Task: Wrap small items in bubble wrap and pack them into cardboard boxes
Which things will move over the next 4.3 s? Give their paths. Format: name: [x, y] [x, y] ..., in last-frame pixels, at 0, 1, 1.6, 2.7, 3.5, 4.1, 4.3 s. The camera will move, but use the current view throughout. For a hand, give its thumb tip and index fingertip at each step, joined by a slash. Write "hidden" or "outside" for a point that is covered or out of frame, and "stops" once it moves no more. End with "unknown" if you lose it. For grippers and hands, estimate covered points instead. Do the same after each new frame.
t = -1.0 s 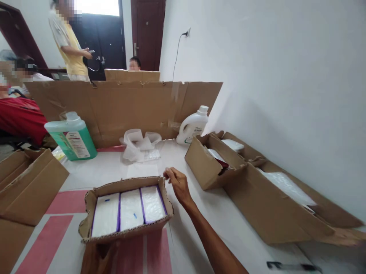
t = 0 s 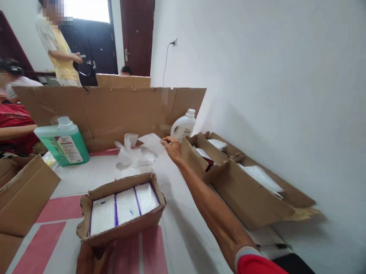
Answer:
cardboard box of white and purple tissue packs: [122, 210] [143, 223] stops
smaller bubble wrap sheet: [152, 143] outside outside outside outside outside outside
left hand: [111, 243]/[103, 235] outside outside outside outside outside outside
right hand: [162, 139]/[162, 141] outside outside outside/[157, 240] outside/[195, 266] outside outside

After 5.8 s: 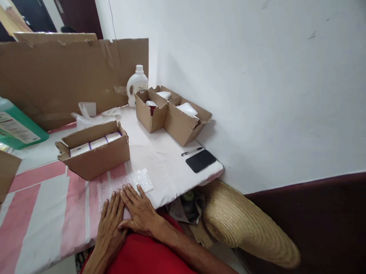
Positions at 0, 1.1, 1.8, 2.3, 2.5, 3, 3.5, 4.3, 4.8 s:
smaller bubble wrap sheet: [124, 190] [123, 184] [126, 190] [124, 190] [124, 190] [125, 198] [127, 199] [125, 192] [124, 195]
left hand: [127, 217]/[124, 197] [109, 204]/[115, 202] [120, 203]/[117, 208] [118, 193]/[116, 195] [118, 197]/[116, 198] [118, 212]/[116, 213] [127, 221]/[127, 206] [117, 197]/[117, 192] [130, 208]/[127, 189]
right hand: [116, 225]/[120, 191] [122, 200]/[121, 192] [137, 194]/[140, 205] [130, 181]/[134, 187] [131, 183]/[135, 189] [135, 197]/[138, 200] [136, 200]/[134, 191] [134, 187]/[133, 180] [121, 205]/[121, 183]

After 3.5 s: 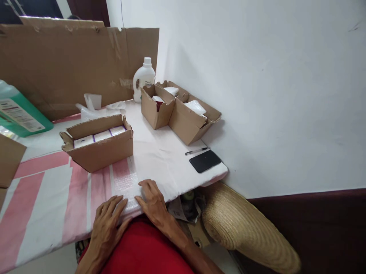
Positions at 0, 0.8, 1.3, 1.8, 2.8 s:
smaller bubble wrap sheet: [128, 194] [126, 187] [125, 190] [127, 185] [86, 131]
left hand: [127, 216]/[128, 202] [118, 191]/[118, 187] [130, 203]/[128, 185] [123, 194]/[126, 183] [83, 132]/[89, 130]
right hand: [137, 196]/[136, 187] [136, 183]/[135, 176] [122, 200]/[122, 178] [128, 201]/[129, 179] [104, 135]/[99, 126]

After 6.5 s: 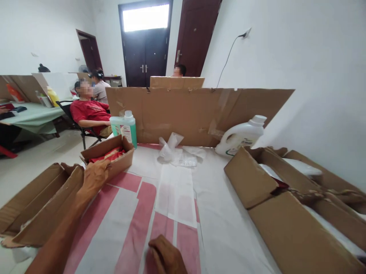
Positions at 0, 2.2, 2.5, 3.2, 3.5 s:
cardboard box of red snack packets: [109, 158] [195, 213] stops
larger bubble wrap sheet: [173, 149] outside outside outside outside
left hand: [110, 167]/[110, 170] [170, 236]/[150, 209] outside outside/[143, 272] outside

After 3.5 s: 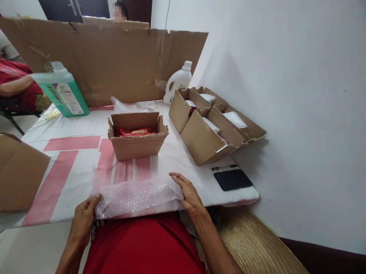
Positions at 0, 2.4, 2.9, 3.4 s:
larger bubble wrap sheet: [137, 196] [130, 180] [131, 184] [131, 190]
black smartphone: [232, 180] [229, 170] [251, 184] [190, 203]
right hand: [172, 176]/[171, 175] [222, 167]/[245, 175] [257, 176]/[246, 172] [200, 187]/[182, 186]

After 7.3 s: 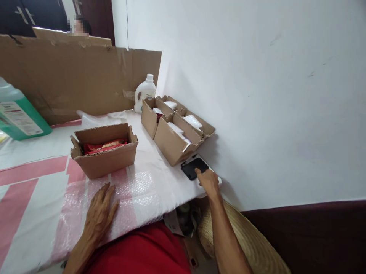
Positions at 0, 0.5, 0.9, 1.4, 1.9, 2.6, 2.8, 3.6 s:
left hand: [116, 201]/[114, 186] [106, 201]/[105, 184] [87, 203]/[77, 190] [94, 194]/[89, 181] [99, 191]/[94, 174] [85, 248]/[82, 218] [71, 251]/[85, 223] [62, 226]/[58, 227]
right hand: [195, 168]/[196, 171] [90, 205]/[100, 180] [131, 188]/[138, 169] [133, 172]/[139, 156] [127, 165]/[130, 149] [146, 224]/[143, 189] [157, 217]/[144, 200] [153, 186]/[151, 189]

